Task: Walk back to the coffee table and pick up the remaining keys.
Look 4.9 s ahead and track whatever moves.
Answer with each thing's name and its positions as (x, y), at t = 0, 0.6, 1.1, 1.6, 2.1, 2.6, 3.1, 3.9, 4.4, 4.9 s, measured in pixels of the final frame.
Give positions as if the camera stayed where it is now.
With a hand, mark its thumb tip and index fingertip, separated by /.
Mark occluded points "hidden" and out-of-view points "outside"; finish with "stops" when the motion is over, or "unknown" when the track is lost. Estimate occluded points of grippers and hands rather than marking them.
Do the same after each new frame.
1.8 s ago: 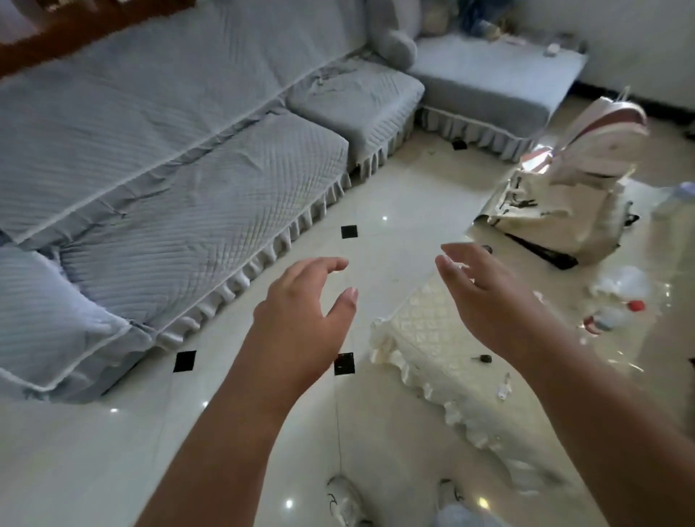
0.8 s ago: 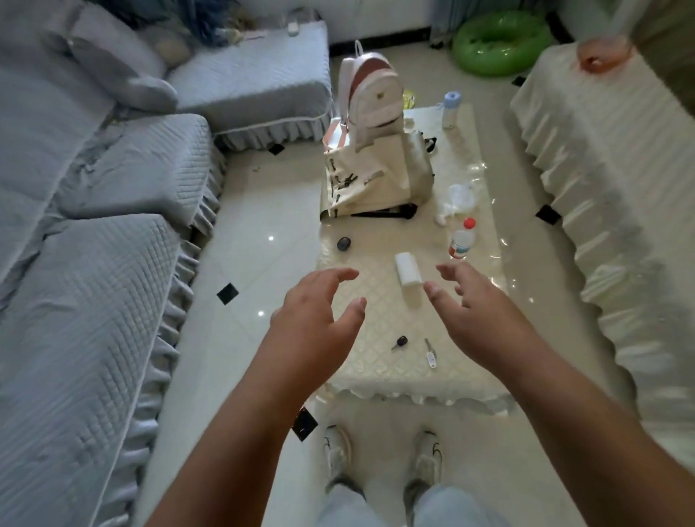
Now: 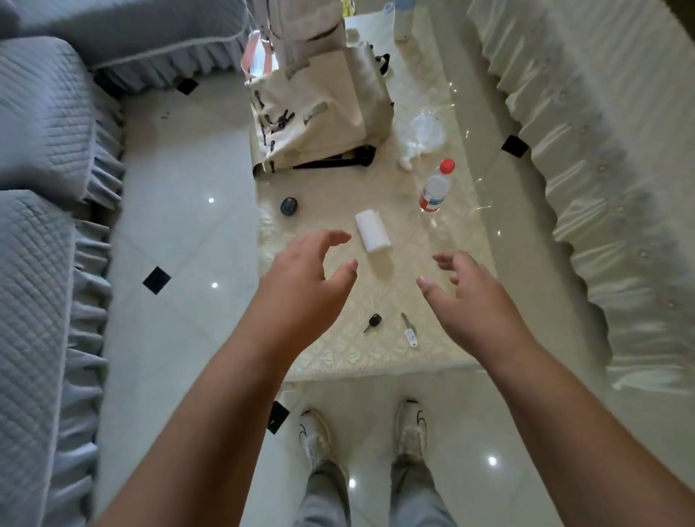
silver key with white tag: (409, 331) (409, 331) (407, 325) (407, 323) (407, 330) (362, 301) (354, 310) (347, 296) (352, 300) (341, 260)
black-headed key: (374, 322) (374, 322) (374, 322) (374, 322) (374, 322) (374, 322) (374, 322) (375, 322) (377, 327) (388, 257)
left hand: (355, 257)/(349, 229) (369, 286)/(366, 272) (371, 279)/(369, 267) (369, 282)/(367, 273) (369, 290)/(368, 281) (368, 297)/(371, 288) (357, 294)/(355, 294) (345, 293)/(345, 293) (349, 295)/(349, 295) (337, 255)/(338, 254)
right hand: (422, 277)/(434, 255) (411, 326)/(417, 315) (408, 329)/(412, 330) (405, 329)/(411, 333) (410, 326)/(413, 330) (369, 304)/(368, 299) (361, 296)/(359, 292) (371, 323)/(377, 312) (372, 328)/(375, 326) (386, 258)/(391, 255)

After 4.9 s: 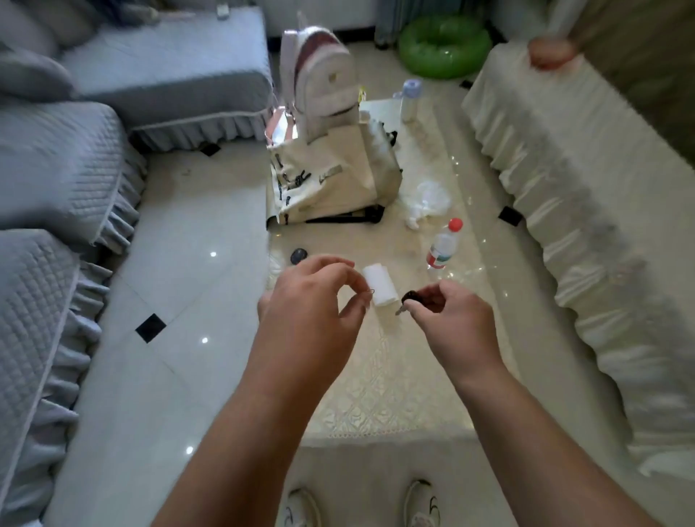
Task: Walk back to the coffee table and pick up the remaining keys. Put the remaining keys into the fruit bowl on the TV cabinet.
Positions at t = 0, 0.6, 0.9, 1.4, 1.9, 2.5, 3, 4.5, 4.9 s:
black-headed key: (409, 300) hidden hidden hidden hidden hidden hidden hidden outside

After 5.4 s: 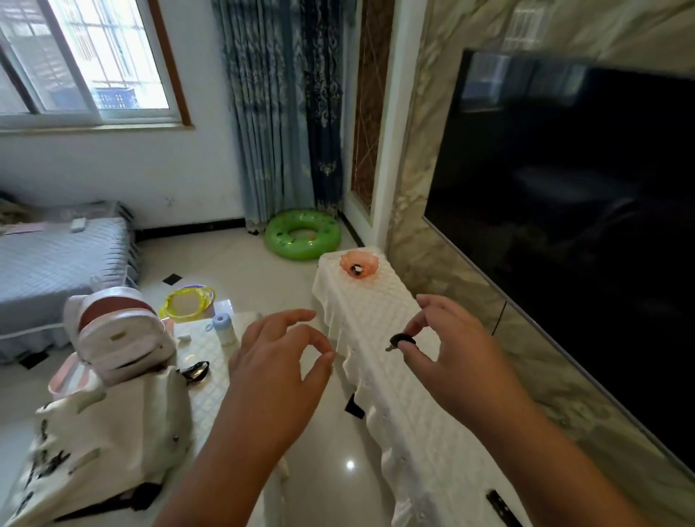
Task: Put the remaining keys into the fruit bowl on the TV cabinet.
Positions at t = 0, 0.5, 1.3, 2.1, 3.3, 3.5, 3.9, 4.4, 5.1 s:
silver key with white tag: hidden hidden (307, 191) hidden hidden (344, 123) (353, 146) hidden hidden
black-headed key: (400, 341) (329, 264) (337, 186) (318, 154) (353, 121) (362, 124) (359, 146) (356, 190) (350, 242)
left hand: (330, 356)/(329, 353) (277, 281)/(275, 276) (304, 189)/(304, 186) (292, 150)/(292, 149) (332, 119)/(332, 117) (344, 122)/(344, 120) (356, 146)/(355, 143) (356, 177)/(357, 176) (356, 213)/(356, 213)
right hand: (395, 344)/(405, 337) (325, 267)/(331, 260) (336, 187)/(341, 184) (318, 155)/(321, 152) (352, 123)/(354, 122) (362, 127)/(364, 126) (361, 156)/(363, 157) (358, 202)/(359, 201) (351, 254)/(352, 255)

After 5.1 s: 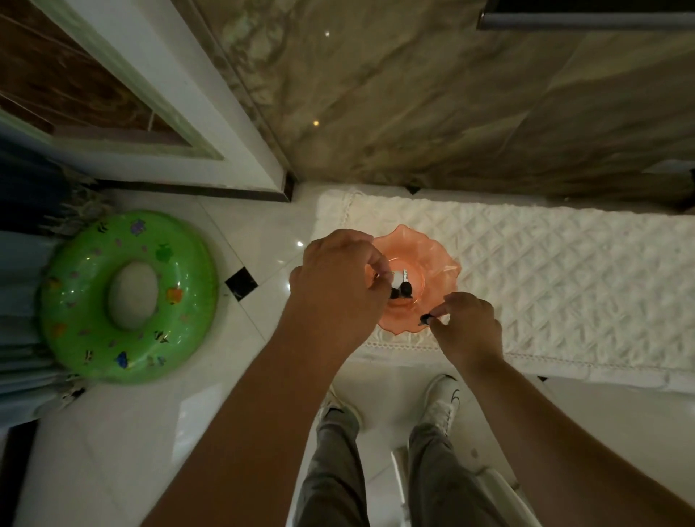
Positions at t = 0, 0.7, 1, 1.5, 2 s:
black-headed key: (426, 318) (397, 286) (397, 286) (397, 286) hidden
left hand: (389, 273)/(388, 272) (400, 298)/(397, 295) (394, 298)/(393, 293) (390, 308)/(390, 299) (416, 256)/(403, 216)
right hand: (430, 318)/(431, 316) (428, 303)/(423, 299) (428, 279)/(428, 269) (431, 272)/(431, 262) (449, 238)/(453, 214)

